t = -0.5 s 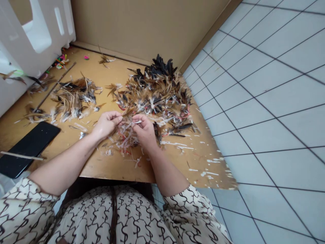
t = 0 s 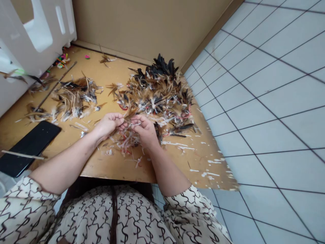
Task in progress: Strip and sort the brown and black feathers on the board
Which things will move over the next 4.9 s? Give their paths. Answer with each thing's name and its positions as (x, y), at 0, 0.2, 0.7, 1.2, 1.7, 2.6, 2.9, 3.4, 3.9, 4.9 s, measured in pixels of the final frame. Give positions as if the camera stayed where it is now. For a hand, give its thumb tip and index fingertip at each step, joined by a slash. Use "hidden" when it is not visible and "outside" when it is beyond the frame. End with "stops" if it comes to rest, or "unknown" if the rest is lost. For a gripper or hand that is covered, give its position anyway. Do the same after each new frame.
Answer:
small brown feather bunch: (130, 113) (127, 111) (133, 119) (134, 120) (128, 113) (127, 114) stops
thin white strip: (135, 125) (135, 124) (134, 124) (132, 126) (135, 121) (132, 121) (129, 121) stops
left hand: (126, 120)/(124, 121) (124, 116)/(121, 118) (131, 121)/(125, 124) (127, 127)/(128, 129) (130, 122)/(127, 122) (128, 123)/(123, 123) (129, 121)/(122, 122) (128, 122)/(123, 122) (127, 122)/(122, 123) (125, 125)/(123, 125)

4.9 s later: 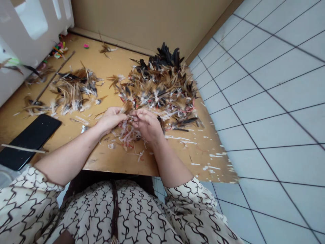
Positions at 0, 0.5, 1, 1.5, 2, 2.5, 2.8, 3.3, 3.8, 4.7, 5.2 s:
small brown feather bunch: (127, 108) (127, 108) (128, 112) (127, 109) (125, 107) (123, 104) (120, 102) (126, 113) (119, 103) (126, 110) (124, 108)
left hand: (128, 119)/(126, 119) (128, 118)/(125, 119) (127, 121)/(128, 121) (126, 120)/(125, 120) (124, 117)/(120, 117) (129, 112)/(120, 113) (129, 108)/(118, 111) (132, 122)/(125, 120) (124, 111)/(110, 111) (133, 119)/(125, 119) (133, 117)/(128, 116)
right hand: (137, 116)/(137, 115) (132, 117)/(134, 113) (132, 118)/(133, 118) (136, 113)/(140, 117) (133, 119)/(132, 119) (137, 115)/(137, 115) (134, 118)/(134, 117) (132, 117)/(133, 117) (148, 113)/(149, 115) (131, 115)/(130, 111) (138, 116)/(136, 109)

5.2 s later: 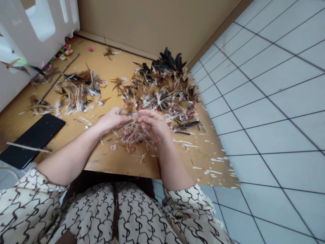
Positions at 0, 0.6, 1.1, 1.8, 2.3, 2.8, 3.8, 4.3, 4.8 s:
small brown feather bunch: (127, 110) (136, 118) (146, 114) (145, 114) (144, 113) (138, 110) (139, 110) (140, 110) (142, 115)
left hand: (136, 119)/(131, 118) (129, 128)/(136, 121) (134, 112)/(136, 114) (136, 121)/(135, 122) (136, 122)/(133, 123) (136, 115)/(131, 116) (135, 116)/(131, 116) (133, 117)/(131, 118) (135, 122)/(133, 121)
right hand: (141, 118)/(139, 112) (125, 120)/(127, 118) (139, 111)/(143, 115) (138, 113)/(140, 116) (137, 114)/(140, 117) (135, 115)/(137, 117) (134, 114)/(138, 119) (136, 113)/(140, 118) (131, 119)/(132, 116)

